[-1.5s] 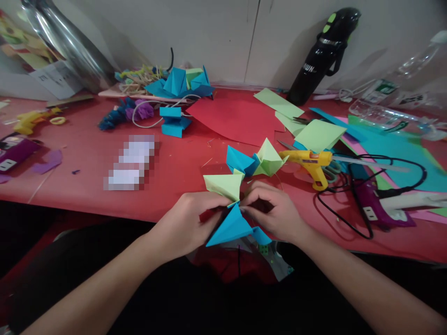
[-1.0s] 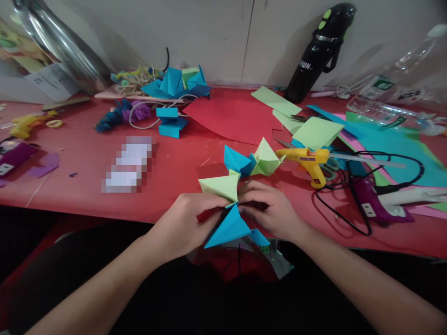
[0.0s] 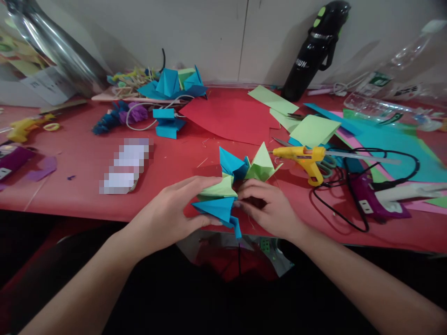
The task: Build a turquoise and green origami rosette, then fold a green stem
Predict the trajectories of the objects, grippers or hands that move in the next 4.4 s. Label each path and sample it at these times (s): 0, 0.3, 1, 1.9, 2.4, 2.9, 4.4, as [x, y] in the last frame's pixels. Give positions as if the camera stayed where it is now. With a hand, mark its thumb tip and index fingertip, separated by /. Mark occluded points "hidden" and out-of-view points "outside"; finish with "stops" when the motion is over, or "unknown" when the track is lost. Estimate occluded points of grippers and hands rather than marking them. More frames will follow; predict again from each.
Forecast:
left hand: [219, 221]/[224, 182] [214, 210]/[223, 181] [214, 209]/[223, 184] [214, 209]/[224, 186] [216, 210]/[225, 187] [216, 211]/[224, 188] [214, 194]/[211, 167]
right hand: [237, 202]/[236, 205] [235, 208]/[232, 209] [234, 211]/[231, 213] [229, 204]/[232, 214] [231, 202]/[230, 213] [234, 204]/[238, 215] [237, 203]/[236, 205]

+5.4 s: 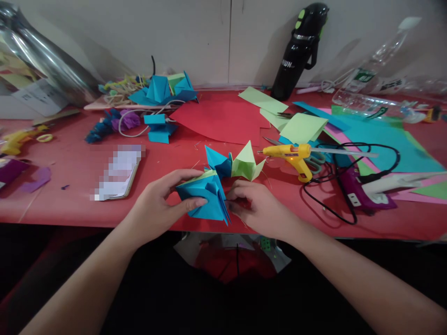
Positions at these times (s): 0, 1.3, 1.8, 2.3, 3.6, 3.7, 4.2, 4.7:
turquoise and green origami rosette: [221, 179] [223, 185] [224, 184] [224, 184] [224, 167] [222, 164] [223, 161] [199, 150]
left hand: [206, 201]/[203, 173] [210, 212]/[217, 187] [211, 211]/[214, 186] [210, 213]/[216, 184] [195, 193]/[198, 177] [186, 185]/[190, 169] [215, 208]/[219, 187] [186, 180]/[190, 164]
right hand: [227, 203]/[229, 212] [223, 203]/[225, 212] [224, 204]/[229, 214] [227, 201]/[224, 213] [229, 197]/[217, 189] [234, 194]/[223, 189] [257, 178]/[259, 167] [242, 180]/[240, 171]

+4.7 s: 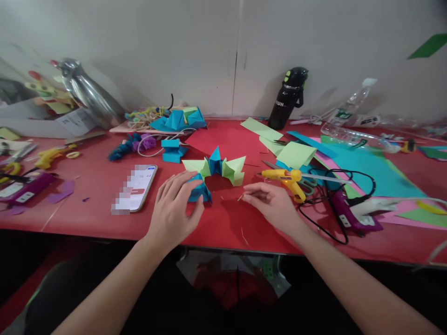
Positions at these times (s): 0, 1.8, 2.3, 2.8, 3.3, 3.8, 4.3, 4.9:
light green folded paper unit: [189, 113] [191, 77] [192, 36] [229, 152] [241, 228] [240, 234] [239, 234] [233, 236]
yellow hot glue gun: [287, 180] [287, 180] [287, 180] [287, 180] [287, 180] [287, 180] [287, 179] [300, 188]
turquoise folded paper unit: [197, 119] [203, 114] [219, 127] stops
left hand: [199, 196]/[203, 183] [196, 96]/[188, 77] [183, 97]/[168, 25] [196, 182]/[214, 141] [219, 215]/[230, 213] [224, 216]/[226, 210] [227, 216]/[230, 209] [227, 212]/[223, 200]

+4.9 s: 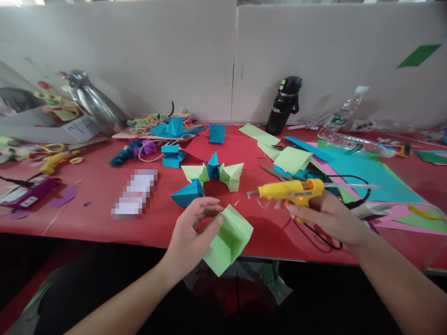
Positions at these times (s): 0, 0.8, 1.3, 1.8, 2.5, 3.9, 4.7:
light green folded paper unit: [228, 240] [227, 239] [219, 230] [214, 222] [234, 236] [237, 248] [223, 235]
yellow hot glue gun: [293, 193] [280, 207] [283, 208] [283, 194] [278, 183] stops
left hand: [222, 217]/[219, 204] [221, 217]/[217, 203] [212, 210]/[207, 197] [203, 204]/[194, 191] [219, 222]/[217, 209] [199, 206]/[199, 213] [195, 209]/[196, 207]
right hand: [286, 207]/[279, 204] [274, 223]/[270, 225] [278, 223]/[277, 229] [279, 203]/[277, 199] [283, 220]/[295, 227] [237, 223]/[238, 231] [221, 223]/[228, 232]

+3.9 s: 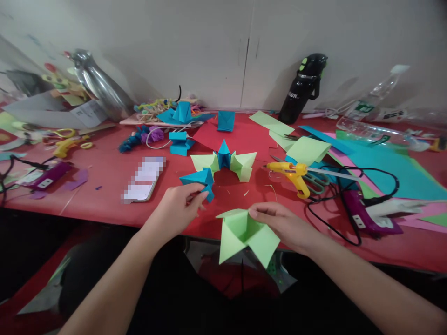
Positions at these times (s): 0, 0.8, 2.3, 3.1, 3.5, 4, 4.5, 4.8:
light green folded paper unit: [247, 237] [232, 224] [227, 208] [223, 208] [218, 208] [213, 212] [212, 210] [213, 208]
left hand: [208, 194]/[207, 201] [204, 197]/[204, 194] [201, 197]/[200, 196] [201, 197]/[199, 195] [201, 197]/[199, 195] [200, 197]/[201, 191] [198, 197]/[208, 192] [197, 199]/[209, 193]
right hand: [248, 213]/[248, 221] [231, 212]/[237, 221] [233, 201]/[230, 202] [226, 198]/[221, 198] [225, 197]/[221, 199] [221, 198]/[219, 205] [217, 195]/[215, 201] [219, 192]/[214, 200]

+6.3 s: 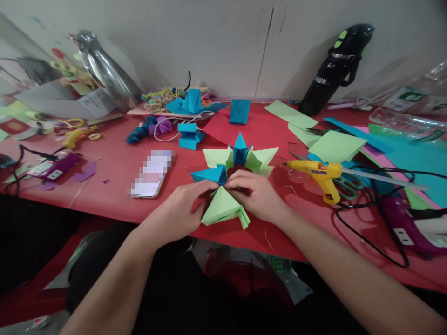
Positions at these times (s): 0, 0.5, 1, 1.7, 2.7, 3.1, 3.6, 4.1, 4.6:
turquoise and green origami rosette: [233, 164] [240, 161] [228, 155] [207, 163] [205, 160] stops
light green folded paper unit: [225, 207] [222, 211] [207, 213] [220, 218] [220, 217] [224, 216] [223, 214] [223, 212] [221, 211]
left hand: [210, 203]/[225, 192] [211, 189]/[210, 177] [206, 192]/[211, 191] [209, 196]/[213, 193] [202, 198]/[208, 202] [207, 197]/[209, 202] [208, 197]/[209, 198] [203, 193]/[210, 194] [202, 191]/[211, 195]
right hand: [228, 190]/[223, 195] [235, 193]/[231, 199] [223, 194]/[220, 198] [232, 191]/[231, 203] [226, 192]/[227, 200] [229, 191]/[232, 201] [227, 190]/[230, 198] [229, 186]/[232, 194] [226, 190]/[227, 193]

